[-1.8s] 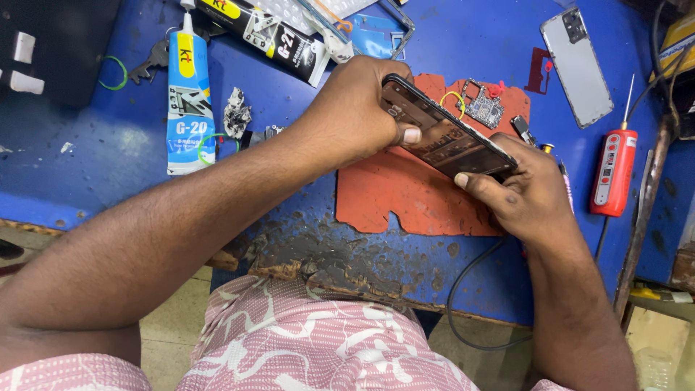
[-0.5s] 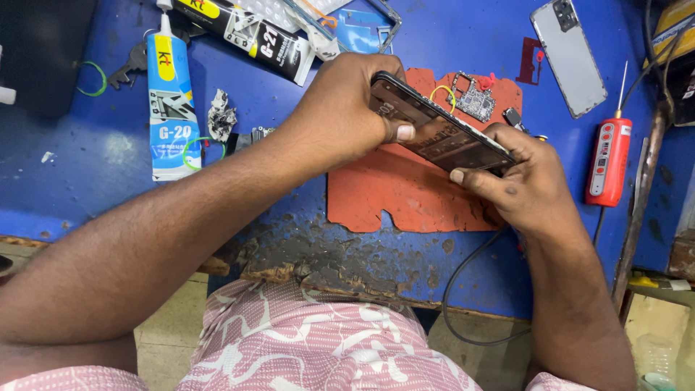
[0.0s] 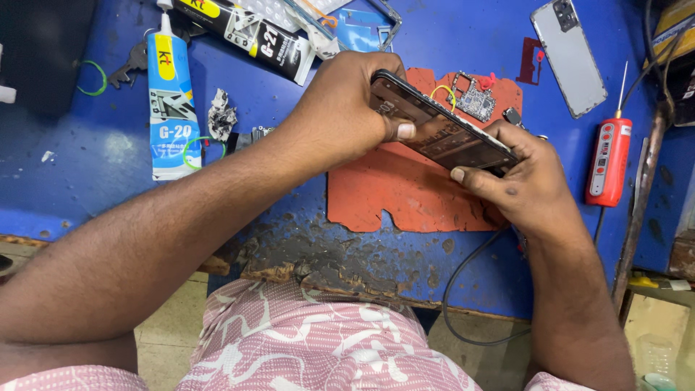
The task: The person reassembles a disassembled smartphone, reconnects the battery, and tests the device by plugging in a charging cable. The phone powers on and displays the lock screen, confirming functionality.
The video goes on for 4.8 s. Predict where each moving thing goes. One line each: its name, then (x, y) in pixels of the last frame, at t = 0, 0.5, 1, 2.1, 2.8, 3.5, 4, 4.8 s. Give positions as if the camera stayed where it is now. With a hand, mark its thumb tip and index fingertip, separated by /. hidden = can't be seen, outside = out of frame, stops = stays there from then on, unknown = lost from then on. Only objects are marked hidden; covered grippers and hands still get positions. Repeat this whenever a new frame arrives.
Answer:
black smartphone with open back: (442, 125) (442, 125) (441, 126) (441, 129) (440, 131) (440, 130) (451, 120) (445, 101)
left hand: (426, 134)/(390, 115) (424, 135)/(396, 112) (420, 136)/(394, 114) (422, 136)/(386, 119) (415, 137)/(388, 120) (421, 139)/(389, 119) (420, 123)/(413, 97) (424, 106)/(428, 84)
right hand: (456, 175)/(469, 159) (458, 176)/(468, 157) (458, 175)/(469, 162) (457, 177)/(469, 165) (457, 178)/(469, 165) (457, 177)/(470, 166) (469, 174)/(479, 150) (514, 147)/(484, 137)

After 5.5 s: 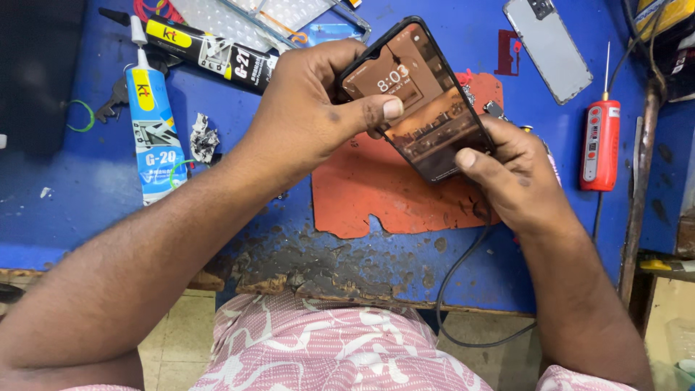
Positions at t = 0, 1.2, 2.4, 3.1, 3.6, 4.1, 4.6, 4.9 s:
black smartphone with open back: (417, 101) (410, 126) (445, 94) (439, 92) stops
left hand: (395, 107)/(384, 99) (373, 111)/(380, 87) (371, 44)/(399, 72) (397, 88)/(407, 71) (398, 89)/(408, 72) (397, 90)/(403, 74) stops
right hand: (465, 158)/(440, 143) (415, 179)/(416, 133) (498, 156)/(441, 127) (499, 136)/(440, 110) stops

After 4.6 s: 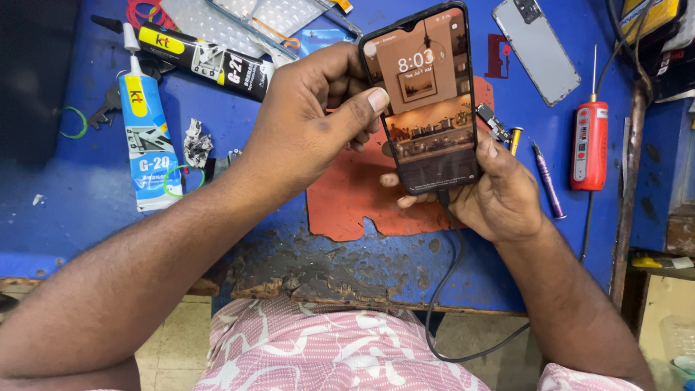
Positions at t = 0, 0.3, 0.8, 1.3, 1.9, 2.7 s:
black smartphone with open back: (424, 99) (424, 100) (424, 100) (424, 100) (395, 112) (359, 94)
left hand: (382, 97)/(387, 86) (383, 97)/(389, 88) (381, 95)/(390, 87) (378, 96)/(388, 91) (416, 165)/(399, 48) (372, 130)/(382, 20)
right hand: (487, 140)/(424, 124) (488, 140)/(424, 119) (490, 140)/(425, 123) (489, 141)/(427, 120) (407, 189)/(434, 114) (420, 179)/(440, 161)

